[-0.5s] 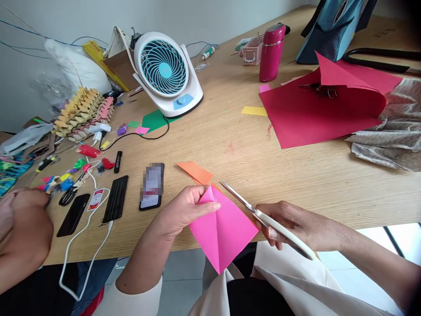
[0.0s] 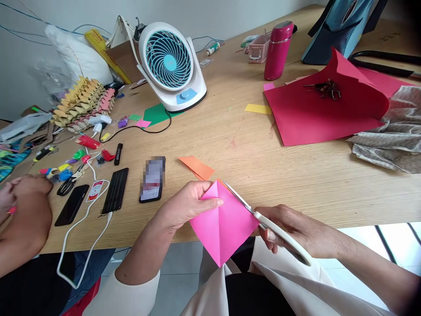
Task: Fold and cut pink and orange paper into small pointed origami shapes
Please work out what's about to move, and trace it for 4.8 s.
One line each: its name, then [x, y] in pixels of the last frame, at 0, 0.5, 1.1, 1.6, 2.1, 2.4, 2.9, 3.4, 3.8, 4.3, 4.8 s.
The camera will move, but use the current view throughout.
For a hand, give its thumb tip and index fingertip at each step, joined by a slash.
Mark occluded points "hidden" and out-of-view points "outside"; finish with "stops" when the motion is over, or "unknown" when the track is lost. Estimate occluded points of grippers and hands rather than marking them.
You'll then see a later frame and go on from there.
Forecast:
white-handled scissors: [264, 221] [261, 220] [259, 221] [258, 219] [261, 185] [245, 171] [266, 161] [265, 162] [266, 162] stops
pink paper square: [221, 222] [219, 223] [219, 226] [221, 230] [220, 219] [226, 217] [229, 192] [228, 191] [229, 186] [229, 179] [226, 178]
left hand: [229, 205]/[225, 204] [227, 204]/[223, 206] [226, 204]/[225, 206] [230, 207]/[231, 208] [228, 202]/[222, 204] [228, 201]/[226, 196] [221, 187]/[221, 182] [218, 181]/[216, 178] [216, 181]/[203, 175] [222, 186]/[228, 181] [223, 183]/[223, 171]
right hand: [260, 237]/[269, 243] [256, 237]/[266, 241] [252, 234]/[265, 240] [249, 234]/[263, 238] [248, 210]/[252, 201] [230, 193]/[238, 182] [244, 176]/[253, 171] [245, 180]/[251, 173] [245, 178]/[255, 173] [248, 177]/[258, 171] [247, 179]/[255, 174]

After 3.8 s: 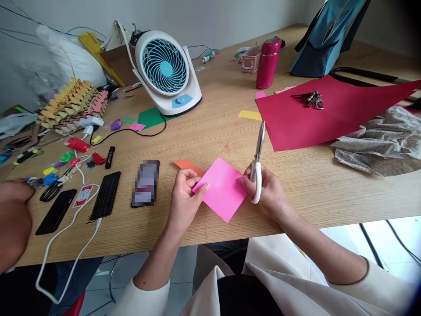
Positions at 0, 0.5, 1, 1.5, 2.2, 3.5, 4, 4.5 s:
white-handled scissors: [257, 166] [262, 166] [260, 166] [268, 165] [261, 169] [258, 167] [258, 167] [252, 172]
pink paper square: [222, 189] [222, 183] [219, 181] [214, 180] [215, 187] [218, 198] [224, 203] [224, 208]
left hand: [210, 185]/[198, 179] [216, 189]/[222, 184] [216, 186]/[217, 174] [208, 184]/[210, 174] [200, 188]/[195, 176] [211, 190]/[210, 189] [221, 197]/[219, 194] [218, 199]/[211, 196]
right hand: [238, 181]/[247, 177] [241, 180]/[250, 174] [240, 182]/[247, 177] [242, 179]/[250, 175] [238, 184]/[246, 180] [237, 187]/[244, 179] [237, 187]/[244, 178] [235, 193]/[243, 184]

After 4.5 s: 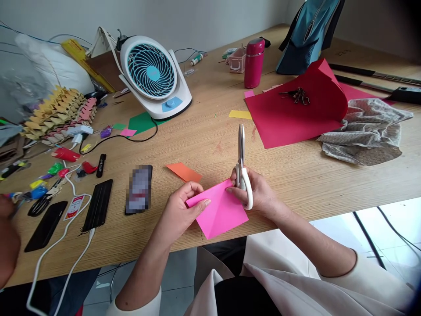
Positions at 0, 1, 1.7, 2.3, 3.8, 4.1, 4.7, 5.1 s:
white-handled scissors: [243, 170] [239, 170] [238, 176] [239, 184] [235, 220] [235, 221] [233, 218] [234, 217]
pink paper square: [218, 209] [210, 200] [202, 198] [197, 201] [184, 193] stops
left hand: [211, 200]/[204, 197] [206, 200]/[206, 190] [202, 202]/[200, 189] [195, 203]/[192, 186] [180, 196]/[166, 177] [180, 196]/[167, 177] [179, 196]/[167, 178] [181, 196]/[170, 178]
right hand: [227, 193]/[235, 183] [222, 192]/[236, 183] [220, 200]/[232, 186] [222, 204]/[229, 193] [228, 236]/[233, 239] [228, 235]/[232, 238] [225, 229]/[234, 236] [226, 227]/[231, 236]

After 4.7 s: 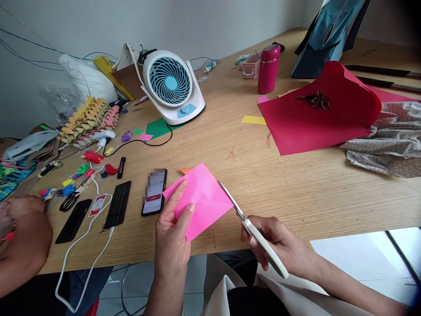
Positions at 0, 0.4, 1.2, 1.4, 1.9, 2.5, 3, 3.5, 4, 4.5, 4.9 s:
white-handled scissors: [249, 227] [250, 226] [249, 227] [247, 226] [247, 225] [248, 222] [250, 220] [250, 220] [248, 211] [268, 174] [270, 157]
pink paper square: [200, 199] [202, 202] [203, 203] [202, 203] [203, 204] [208, 208] [210, 210] [212, 213] [212, 212] [183, 211] [178, 168]
left hand: [196, 202]/[183, 183] [198, 202]/[187, 183] [200, 204]/[189, 185] [200, 203]/[188, 184] [201, 204]/[188, 185] [205, 207]/[192, 189] [207, 209]/[196, 190] [208, 211]/[197, 192] [208, 211]/[197, 193] [184, 210]/[173, 195] [173, 168]/[168, 156]
right hand: [241, 238]/[250, 246] [242, 237]/[247, 246] [239, 238]/[249, 246] [238, 237]/[247, 245] [240, 233]/[246, 244] [238, 232]/[248, 241] [237, 232]/[246, 240] [236, 227]/[252, 240] [239, 220]/[250, 233] [273, 182]/[285, 183] [277, 161]/[283, 161]

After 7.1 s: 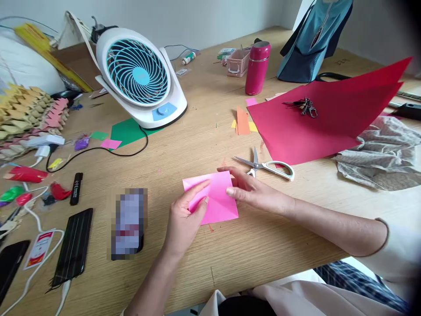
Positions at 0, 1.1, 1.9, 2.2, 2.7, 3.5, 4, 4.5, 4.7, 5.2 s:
white-handled scissors: [263, 167] [263, 167] [258, 173] [265, 149] [281, 139] stops
pink paper square: [212, 198] [207, 196] [197, 197] [200, 198] [211, 196] [233, 178] [242, 154] [252, 141] stops
orange paper square: hidden hidden [215, 189] hidden hidden [209, 196] [209, 194] [223, 195] [229, 195] [232, 200]
left hand: [208, 198]/[209, 182] [196, 191]/[194, 188] [187, 189]/[181, 181] [190, 191]/[185, 184] [199, 194]/[190, 182] [200, 195]/[201, 191] [200, 194]/[180, 174] [211, 199]/[209, 175] [217, 208]/[229, 189] [223, 203]/[219, 197]
right hand: [223, 192]/[216, 176] [228, 200]/[218, 183] [264, 183]/[258, 170] [277, 158]/[267, 148] [230, 189]/[227, 182] [249, 176]/[254, 179] [251, 169]/[244, 158] [247, 173]/[239, 163] [238, 188]/[225, 176] [228, 187]/[223, 174]

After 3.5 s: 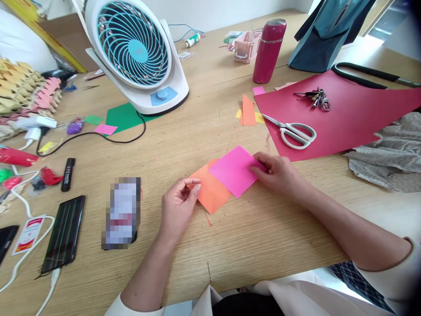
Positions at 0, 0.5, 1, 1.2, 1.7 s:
pink paper square: [236, 170] [247, 145] [259, 132] stops
orange paper square: [209, 189] [208, 186] [224, 187] [230, 189] [234, 193]
left hand: [199, 187]/[200, 183] [199, 186]/[178, 164] [211, 192]/[210, 165] [217, 201]/[231, 182] [223, 196]/[219, 189]
right hand: [253, 169]/[258, 173] [256, 162]/[249, 150] [252, 165]/[244, 154] [240, 181]/[228, 168] [230, 180]/[225, 166]

